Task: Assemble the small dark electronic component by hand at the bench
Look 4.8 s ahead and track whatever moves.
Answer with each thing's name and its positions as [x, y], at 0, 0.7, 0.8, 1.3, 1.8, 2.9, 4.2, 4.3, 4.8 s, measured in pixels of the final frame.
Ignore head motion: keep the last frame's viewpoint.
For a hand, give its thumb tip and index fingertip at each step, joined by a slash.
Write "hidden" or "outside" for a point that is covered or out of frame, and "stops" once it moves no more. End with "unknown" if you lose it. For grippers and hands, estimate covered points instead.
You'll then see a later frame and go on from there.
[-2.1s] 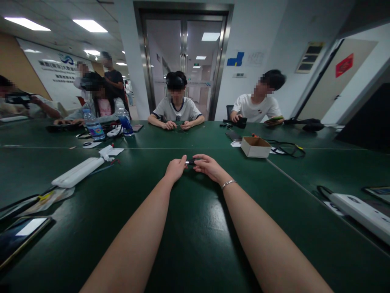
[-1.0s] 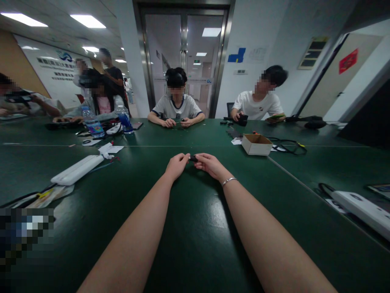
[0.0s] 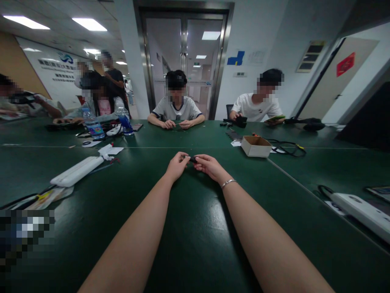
left hand: [189, 158]/[189, 156] [187, 154]/[187, 168] [187, 154]/[187, 168] [187, 154]/[186, 164] [188, 158]/[189, 158] [185, 155]/[183, 169] [190, 160]/[190, 157] stops

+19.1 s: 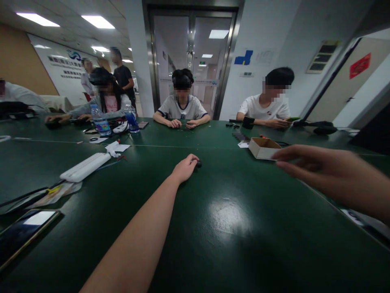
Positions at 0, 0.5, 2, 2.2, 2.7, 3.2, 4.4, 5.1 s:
left hand: [196, 160]/[198, 161] [198, 160]/[200, 157] [194, 155]/[192, 165] [193, 154]/[191, 167] [193, 154]/[190, 167] [194, 157]/[192, 160] [192, 153]/[188, 167] [193, 157]/[192, 157]

